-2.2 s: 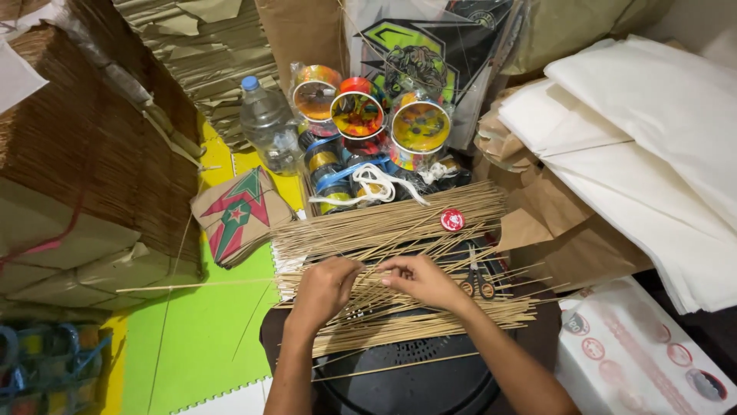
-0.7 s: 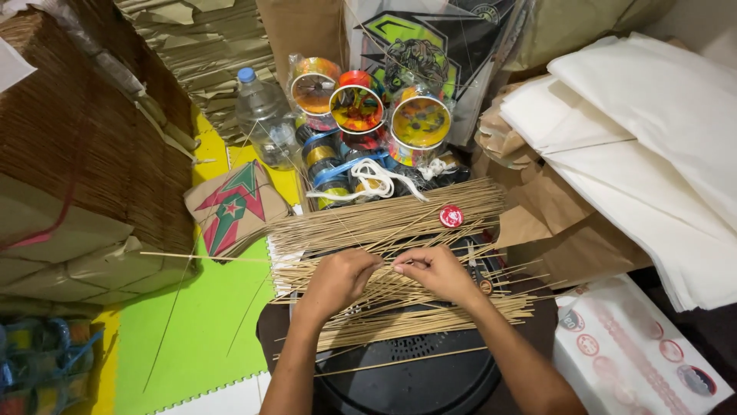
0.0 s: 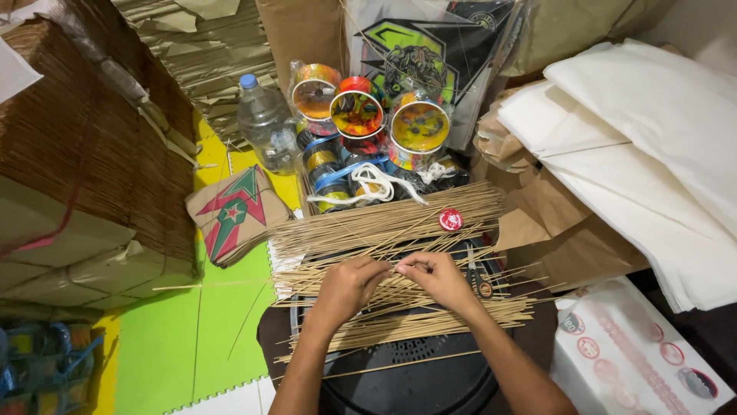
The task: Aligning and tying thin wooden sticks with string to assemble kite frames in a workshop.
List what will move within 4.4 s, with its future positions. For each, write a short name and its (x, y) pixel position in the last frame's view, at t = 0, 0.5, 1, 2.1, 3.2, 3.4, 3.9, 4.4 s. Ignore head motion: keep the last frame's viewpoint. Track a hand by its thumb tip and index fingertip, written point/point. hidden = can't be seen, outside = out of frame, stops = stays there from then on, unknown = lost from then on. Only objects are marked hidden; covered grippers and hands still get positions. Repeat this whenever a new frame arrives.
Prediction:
thin wooden stick kite frame: (274, 280) (275, 284) (281, 294) (267, 276) (269, 286) (276, 288) (283, 294) (289, 294)
left hand: (387, 274)/(391, 270) (388, 273)/(398, 269) (389, 274)/(400, 272) (386, 235)/(398, 229) (390, 242)/(400, 237) (392, 248)/(402, 245) (396, 253)/(404, 251) (399, 255)/(406, 253)
right hand: (400, 273)/(393, 270) (403, 273)/(396, 268) (402, 274)/(395, 270) (404, 232)/(395, 227) (404, 241)/(394, 235) (404, 246)/(397, 241) (408, 253)/(402, 247) (410, 254)/(405, 248)

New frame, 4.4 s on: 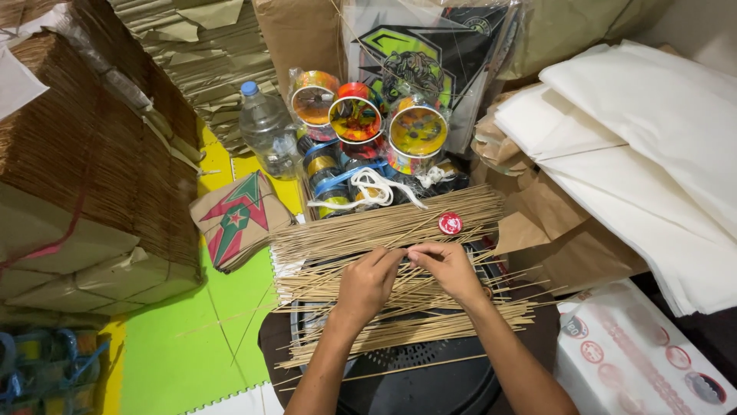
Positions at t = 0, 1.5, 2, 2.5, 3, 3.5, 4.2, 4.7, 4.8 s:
thin wooden stick kite frame: (288, 300) (310, 312) (310, 313) (310, 314) (306, 307) (310, 311) (310, 312) (310, 306) (310, 305)
left hand: (397, 260)/(404, 257) (401, 263)/(408, 258) (400, 265)/(409, 260) (401, 272)/(410, 269) (400, 274)/(409, 272) (399, 268)/(407, 264) (400, 272)/(411, 270) (398, 269)/(406, 266) (396, 266)/(405, 264)
right hand: (408, 258)/(403, 253) (408, 260)/(402, 256) (408, 262)/(402, 257) (410, 266)/(406, 267) (414, 260)/(414, 264) (411, 262)/(409, 257) stops

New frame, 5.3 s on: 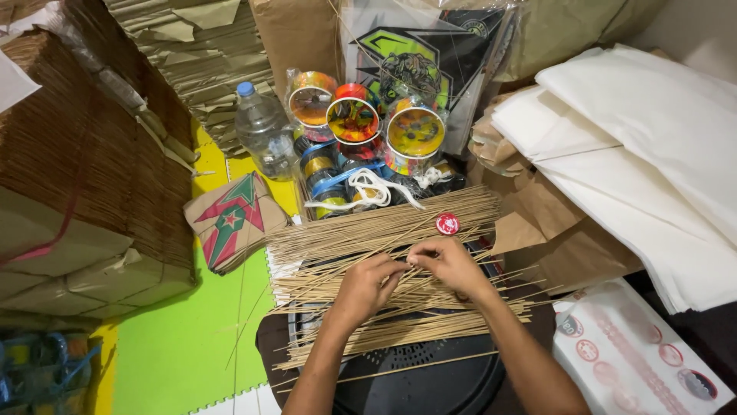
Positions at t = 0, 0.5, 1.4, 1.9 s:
thin wooden stick kite frame: (309, 304) (314, 309) (325, 308) (325, 304)
right hand: (409, 259)/(404, 257) (408, 267)/(401, 264) (417, 261)/(417, 251) (409, 266)/(407, 249)

